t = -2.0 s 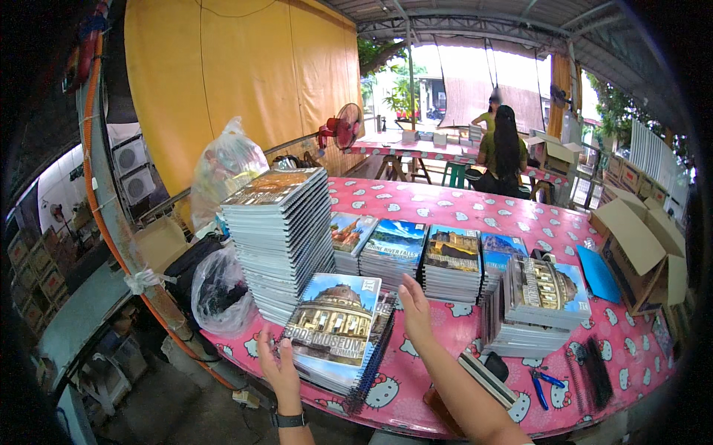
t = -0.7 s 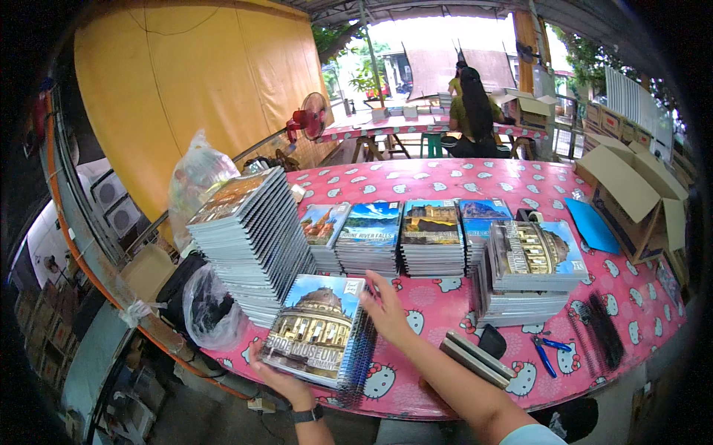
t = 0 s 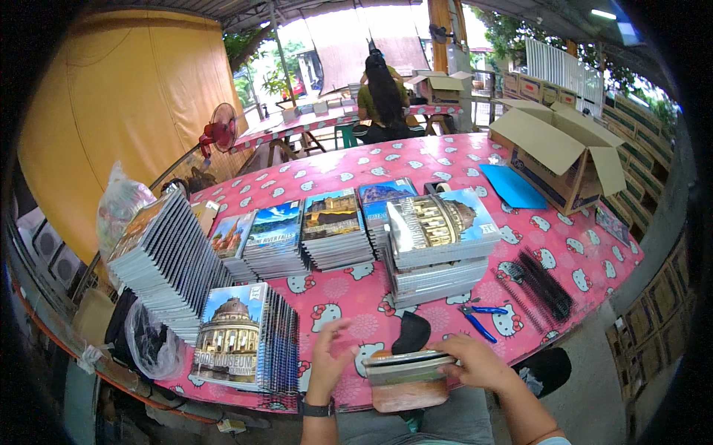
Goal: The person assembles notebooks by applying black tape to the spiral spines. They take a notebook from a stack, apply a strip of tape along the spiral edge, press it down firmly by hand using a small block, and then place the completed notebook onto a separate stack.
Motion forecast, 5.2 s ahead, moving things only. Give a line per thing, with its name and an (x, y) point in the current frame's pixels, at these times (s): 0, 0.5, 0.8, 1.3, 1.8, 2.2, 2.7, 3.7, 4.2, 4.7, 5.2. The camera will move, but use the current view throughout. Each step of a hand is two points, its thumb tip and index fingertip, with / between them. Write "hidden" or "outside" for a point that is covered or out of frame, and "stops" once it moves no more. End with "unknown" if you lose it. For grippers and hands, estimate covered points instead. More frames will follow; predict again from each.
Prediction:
wooden notebook holder block: (408, 380) (406, 381) (401, 358) (401, 358) (406, 362) stops
black rubber pad: (411, 333) (419, 330) (493, 328) stops
museum-cover notebook: (440, 222) (440, 222) (440, 222) (440, 227) (396, 308) (405, 321) (397, 322) (394, 338) (393, 336) (394, 332) (390, 337)
black spiral coil: hidden hidden hidden hidden hidden hidden hidden hidden (520, 309) (524, 299) (476, 339)
left hand: (352, 347)/(346, 324) (392, 387)/(374, 359) (386, 365)/(373, 345) (374, 365)/(365, 343) (360, 338)/(331, 310) (358, 339)/(351, 329) (354, 346)/(347, 334) (337, 322)/(341, 319) (334, 315)/(342, 317) (422, 343)/(397, 308) (453, 350)/(448, 337)
right hand: (438, 373)/(429, 347) (431, 324)/(424, 307) (502, 309)/(498, 300) (485, 225)/(488, 227) (475, 298)/(480, 288) (453, 323)/(456, 318) (451, 322)/(450, 316) (438, 327)/(434, 319) (511, 294)/(515, 291) (520, 295)/(518, 280) (469, 345)/(462, 334)

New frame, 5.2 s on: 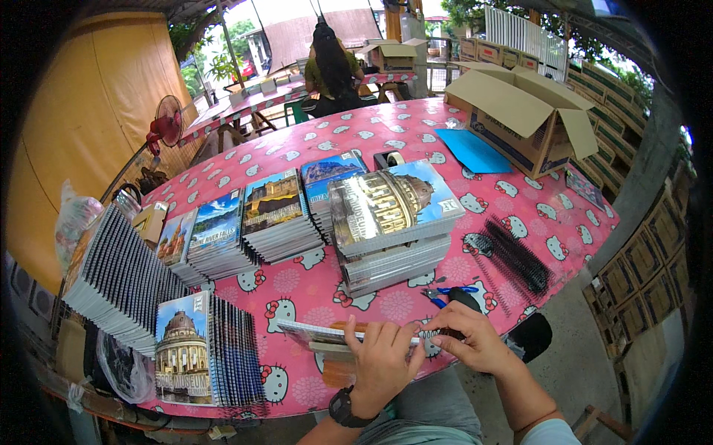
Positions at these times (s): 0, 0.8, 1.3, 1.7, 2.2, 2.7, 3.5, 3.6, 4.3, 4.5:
black rubber pad: (462, 300) (462, 300) (462, 300) (462, 312) (464, 301) (440, 316) (425, 307) (425, 308) (417, 315) (416, 316)
museum-cover notebook: (348, 336) (340, 337) (341, 337) (342, 336) (339, 337) (338, 337) (331, 334) (330, 335) (355, 336) (357, 337)
black spiral coil: (446, 333) (437, 342) (437, 347) (449, 347) (447, 342) (438, 344) (451, 341) (451, 341) (447, 345) (445, 346)
left hand: (421, 343)/(412, 330) (403, 349)/(401, 343) (413, 353)/(409, 340) (416, 352)/(411, 338) (413, 349)/(408, 338) (415, 346)/(406, 336) (407, 340)/(399, 330) (407, 341)/(399, 330) (387, 347)/(375, 338) (391, 350)/(378, 333)
right hand: (437, 340)/(428, 327) (430, 349)/(420, 338) (432, 341)/(426, 310) (461, 339)/(466, 302) (461, 330)/(467, 298) (440, 339)/(446, 299) (456, 310)/(419, 297) (457, 310)/(419, 298) (429, 320)/(414, 314) (428, 325)/(414, 317)

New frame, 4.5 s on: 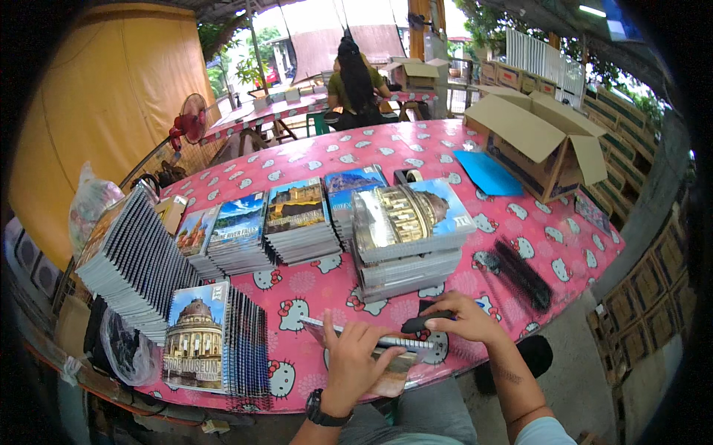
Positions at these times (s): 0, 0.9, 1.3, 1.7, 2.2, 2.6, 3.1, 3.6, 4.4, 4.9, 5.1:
wooden notebook holder block: (390, 372) (390, 372) (390, 372) (390, 372) (390, 372) (390, 372) (390, 372) (390, 372) (390, 372) (369, 362) (370, 358)
black rubber pad: (424, 320) (391, 326) (389, 314) (369, 315) (360, 309) (346, 314) (423, 315) stops
museum-cover notebook: (368, 337) (361, 338) (366, 341) (368, 337) (373, 339) (372, 339) (388, 352) (385, 362) (368, 378) (207, 345) (199, 339)
black spiral coil: (449, 352) (429, 341) (415, 337) (402, 336) (397, 336) (386, 333) (404, 339) (406, 349) (383, 353) (233, 343) (232, 339)
left hand: (399, 352)/(388, 334) (379, 346)/(354, 312) (340, 335)/(308, 307) (331, 329)/(312, 309) (327, 329)/(317, 311) (324, 327)/(315, 308) (355, 332)/(354, 314) (397, 353)/(397, 341) (330, 351)/(337, 338) (225, 279)/(218, 268) (244, 300)/(226, 275)
right hand: (435, 330)/(422, 323) (408, 327)/(393, 320) (396, 321)/(390, 308) (391, 314)/(376, 311) (372, 310)/(364, 309) (364, 309)/(357, 308) (453, 327)/(449, 309) (404, 363)/(414, 342) (427, 347)/(434, 306) (409, 356)/(392, 338) (413, 349)/(396, 334)

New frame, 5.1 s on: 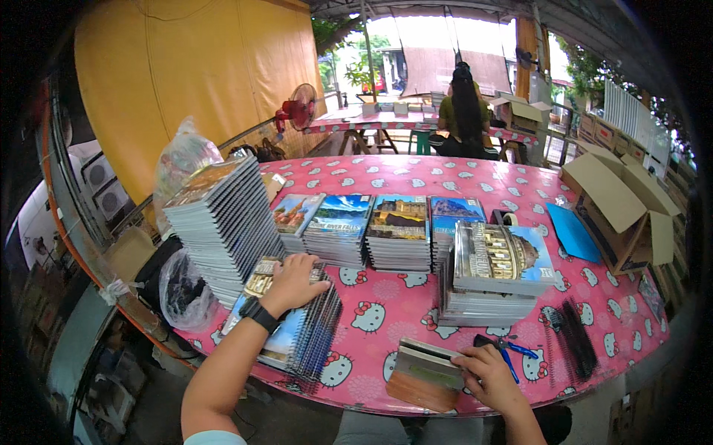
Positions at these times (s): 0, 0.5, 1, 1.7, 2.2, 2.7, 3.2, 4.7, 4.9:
museum-cover notebook: (502, 255) (503, 256) (481, 327) (435, 345) (422, 353) (449, 353) (435, 347) (424, 343) (441, 350)
black spiral coil: hidden hidden hidden hidden (559, 346) (561, 332) (515, 355) (509, 360) (522, 354)
left hand: (327, 290)/(316, 262) (354, 310)/(351, 271) (430, 332)/(431, 312) (392, 336)/(392, 319) (381, 324)/(384, 322) (427, 344)/(412, 317) (494, 367)/(500, 351) (482, 362)/(480, 356) (480, 362)/(480, 348)
right hand: (468, 378)/(459, 359) (499, 286)/(496, 271) (482, 380)/(488, 358) (475, 377)/(480, 365) (490, 350)/(491, 340) (550, 333)/(551, 318) (505, 372)/(499, 360) (489, 374)/(492, 358) (501, 367)/(503, 354)

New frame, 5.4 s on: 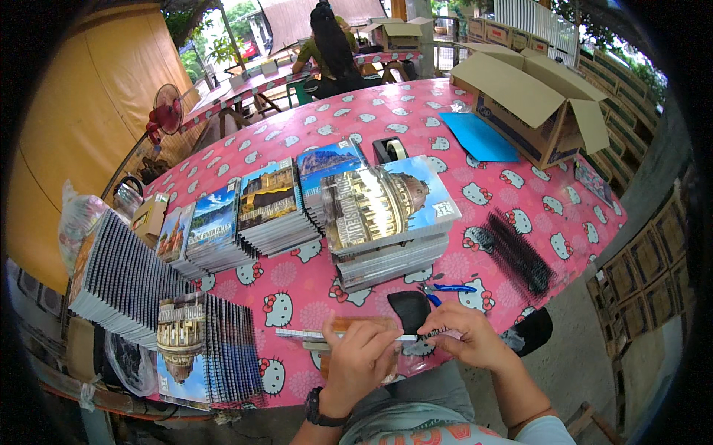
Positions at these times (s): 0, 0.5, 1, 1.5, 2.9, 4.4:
black rubber pad: (409, 309) (409, 309) (424, 300) (420, 308) (424, 303) (356, 324)
museum-cover notebook: (334, 337) (335, 337) (348, 322) (323, 331) (346, 332) (341, 338)
black spiral coil: (435, 333) (434, 340) hidden hidden (462, 335) (384, 345)
left hand: (394, 345)/(397, 335) (412, 351)/(409, 335) (427, 341)/(424, 328) (409, 336)/(403, 322) (390, 343)/(388, 328) (321, 338)/(269, 313)
right hand: (431, 343)/(423, 330) (432, 343)/(414, 323) (430, 332)/(411, 304) (421, 328)/(415, 289) (441, 303)/(418, 300) (373, 319)/(364, 310)

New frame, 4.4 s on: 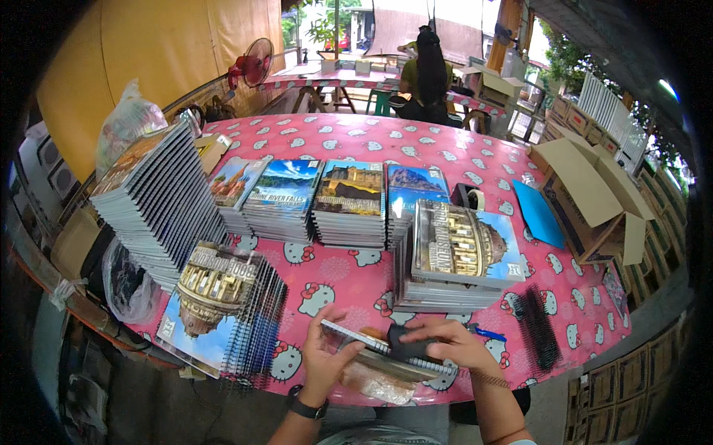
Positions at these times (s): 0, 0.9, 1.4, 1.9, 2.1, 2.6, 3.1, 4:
museum-cover notebook: (384, 350) (404, 354) (419, 358) (427, 362) (427, 370) (419, 355) (203, 306) (202, 308)
black spiral coil: (446, 368) (428, 357) (421, 349) (427, 348) (434, 354) (417, 318) (242, 314) (241, 319)
left hand: (365, 344)/(322, 301) (357, 334)/(348, 312) (367, 335)/(365, 318) (423, 355)/(423, 341) (432, 357)/(429, 344) (356, 325)/(347, 314) (166, 327)/(147, 318) (158, 332)/(170, 316)
right hand: (429, 343)/(414, 332) (424, 331)/(405, 322) (455, 346)/(453, 318) (429, 367)/(442, 344) (436, 364)/(454, 350) (478, 340)/(497, 292) (511, 256)/(513, 247) (245, 323)/(259, 288)

